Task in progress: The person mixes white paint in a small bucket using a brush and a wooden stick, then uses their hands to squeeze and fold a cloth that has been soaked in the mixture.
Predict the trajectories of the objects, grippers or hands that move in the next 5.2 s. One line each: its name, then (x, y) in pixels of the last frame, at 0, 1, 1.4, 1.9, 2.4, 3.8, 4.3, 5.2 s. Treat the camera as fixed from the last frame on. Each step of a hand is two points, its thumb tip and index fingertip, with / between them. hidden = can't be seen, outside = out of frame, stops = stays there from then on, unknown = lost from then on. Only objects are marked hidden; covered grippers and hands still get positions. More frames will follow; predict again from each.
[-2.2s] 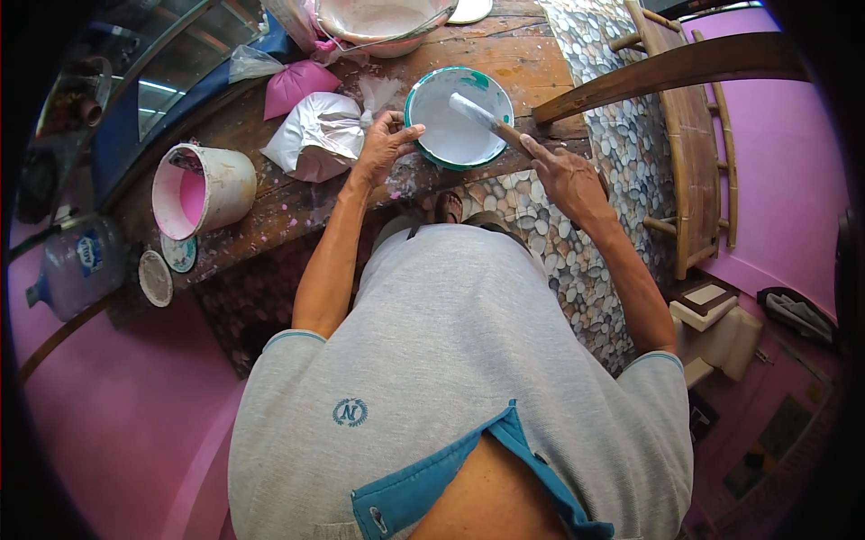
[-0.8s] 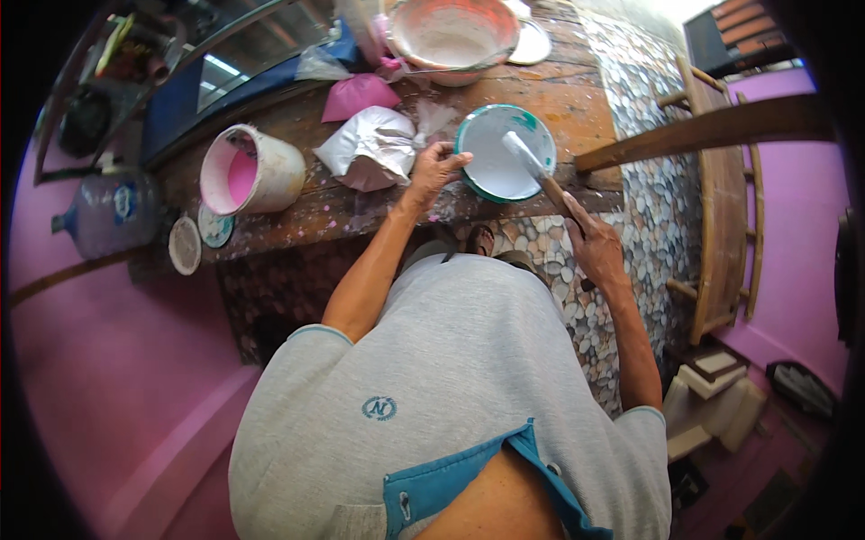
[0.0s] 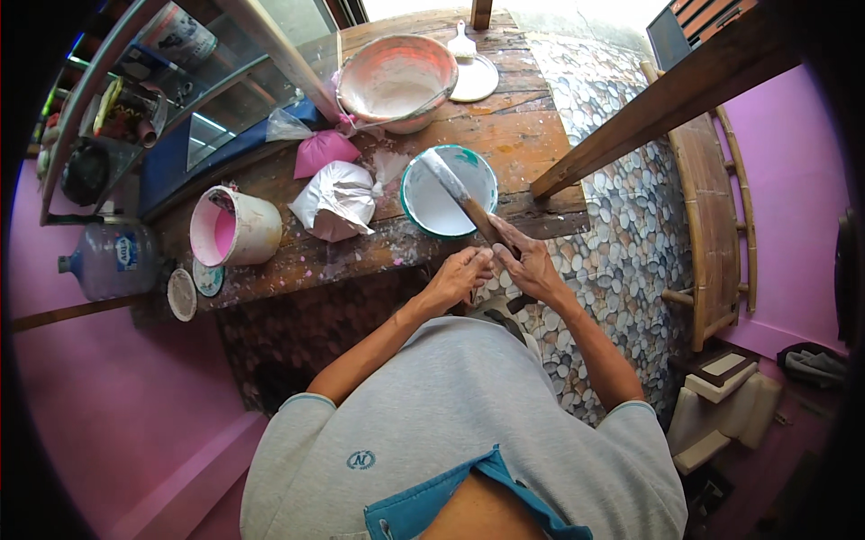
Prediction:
wooden stirring stick: (470, 207) (444, 248) (433, 238) (446, 257) (433, 272) (400, 253) (402, 263) (406, 268)
paintbrush with red-tipped handle: (462, 43) (462, 43) (462, 43) hidden hidden (502, 166) (509, 188) (470, 185)
left hand: (485, 250)/(493, 259) (440, 276)/(450, 297) (425, 268)/(438, 296) (432, 279)/(444, 309) (424, 290)/(428, 315) (398, 274)/(394, 298) (396, 275)/(402, 300) (401, 286)/(391, 309)
right hand: (499, 245)/(494, 213) (480, 62)/(483, 57) (475, 55)/(490, 57) (460, 41)/(466, 41) (482, 28)/(486, 28) (492, 167)/(494, 159) (498, 192)/(499, 179) (459, 192)/(460, 178)

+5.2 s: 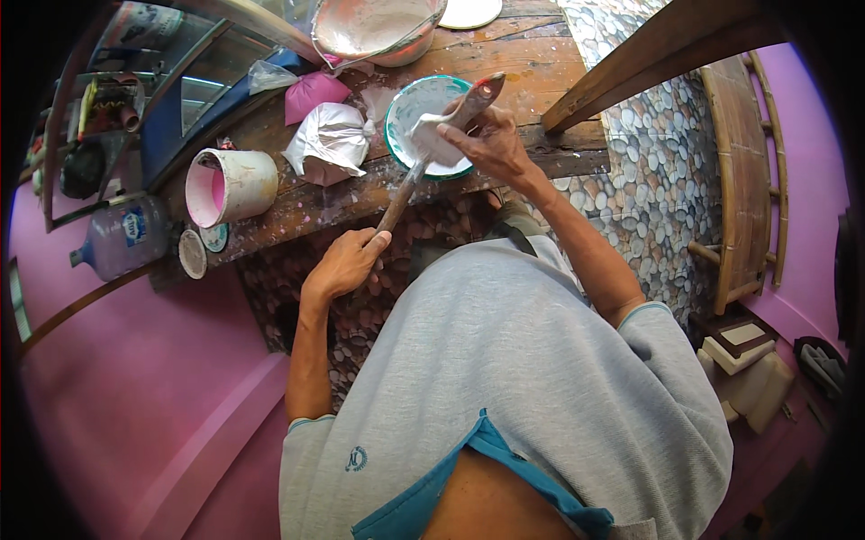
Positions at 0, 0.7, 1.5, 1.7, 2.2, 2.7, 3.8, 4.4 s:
wooden stirring stick: (393, 213) (366, 200) (362, 216) (367, 213) (370, 215) (372, 215) (316, 250) (268, 198)
paintbrush with red-tipped handle: (459, 119) (496, 121) (511, 102) (518, 105) (536, 106) (513, 131) (506, 27) (482, 7)
left hand: (387, 233)/(380, 257) (355, 214)/(372, 222) (354, 229)/(367, 240) (362, 223)/(373, 235) (368, 219)/(377, 230) (371, 217)/(380, 226) (329, 274)/(344, 277) (285, 210)/(294, 214)
right hand: (444, 128)/(446, 112) (480, 128)/(484, 110) (505, 97)/(503, 95) (508, 100)/(511, 104) (528, 100)/(535, 108) (519, 149)/(511, 129) (514, 7)/(519, 13) (530, 2)/(532, 14)

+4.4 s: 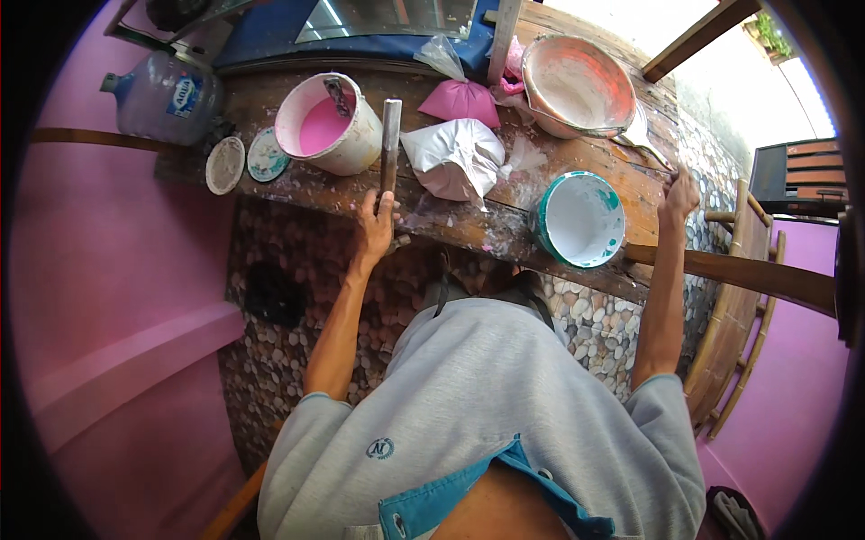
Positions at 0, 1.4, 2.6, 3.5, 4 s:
wooden stirring stick: (388, 173) (396, 131) stops
white plastic bag of paint: (454, 159) (459, 158) (468, 187) (465, 183) (463, 179)
left hand: (390, 194)/(391, 202) (461, 179)/(467, 171) (456, 166)/(456, 172) (451, 222)/(451, 165) (450, 196)/(447, 166)
right hand: (681, 163)/(676, 172) (484, 230)/(487, 223) (468, 215)/(494, 190) (471, 223)/(489, 176) (479, 197)/(488, 184)

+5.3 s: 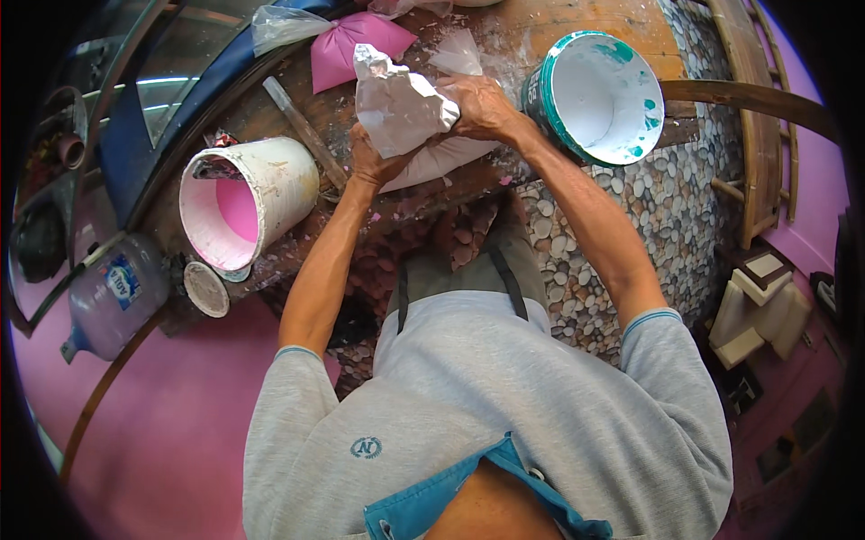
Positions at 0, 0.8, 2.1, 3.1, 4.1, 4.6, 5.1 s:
white plastic bag of paint: (412, 121) (415, 133) (435, 126) (456, 134) (519, 150) (511, 152) (511, 146)
left hand: (431, 140)/(419, 109) (455, 170)/(448, 128) (437, 112)/(418, 104) (479, 136)/(459, 128) (504, 169)/(486, 157) (503, 178)/(477, 164) (493, 181)/(472, 158)
right hand: (444, 125)/(433, 89) (428, 152)/(433, 92) (429, 156)/(446, 116) (448, 181)/(466, 124) (526, 145)/(513, 124) (520, 132)/(506, 118) (524, 129)/(508, 111)

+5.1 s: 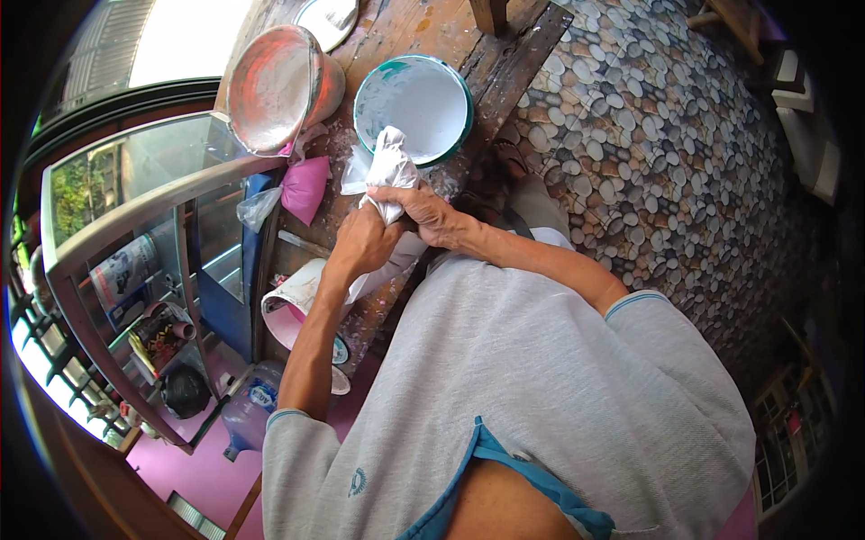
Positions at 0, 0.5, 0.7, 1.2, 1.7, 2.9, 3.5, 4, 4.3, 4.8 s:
left hand: (398, 224)/(385, 216) (395, 232)/(384, 232) (390, 233)/(378, 234) (392, 232)/(381, 236) (392, 232)/(379, 239) (399, 235)/(382, 248) stops
right hand: (371, 190)/(369, 180) (364, 201)/(365, 181) (364, 196)/(364, 178) (365, 198)/(365, 180) (365, 198)/(362, 184) (371, 175)/(371, 176) (371, 181)/(367, 188) (371, 180)/(366, 186) (370, 185)/(369, 185) (392, 177)/(378, 170)

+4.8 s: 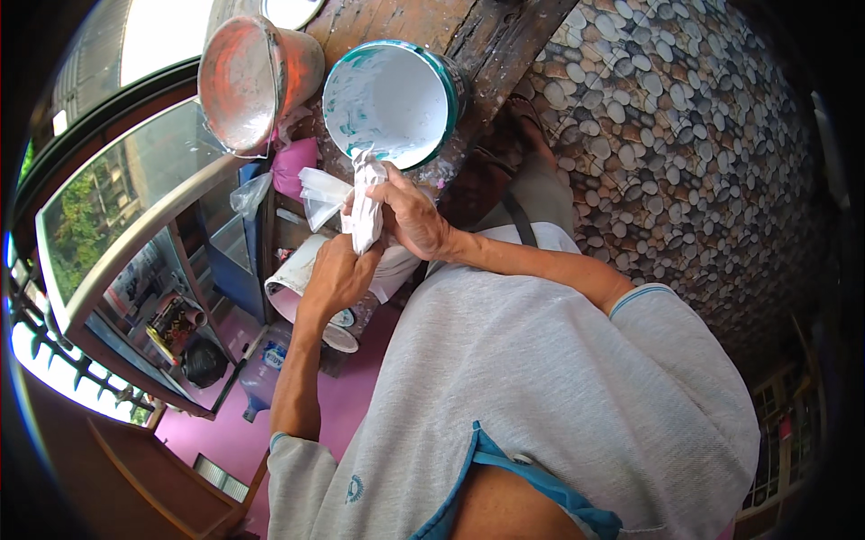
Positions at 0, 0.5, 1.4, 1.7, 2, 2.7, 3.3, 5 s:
white plastic bag of paint: (364, 216) (362, 223) (361, 214) (367, 210) (374, 212) (380, 208) (387, 201) (389, 206)
left hand: (377, 247)/(369, 252) (374, 256)/(367, 256) (373, 246)/(370, 246) (374, 242)/(365, 242) (380, 243)/(369, 248) (384, 239)/(364, 245) (390, 230)/(369, 234) (389, 216)/(393, 205)
right hand: (367, 188)/(356, 173) (360, 197)/(353, 189) (377, 186)/(364, 192) (384, 182)/(370, 191) (389, 185)/(380, 198) (410, 176)/(397, 181) (415, 177)/(399, 177) (409, 197)/(398, 190)

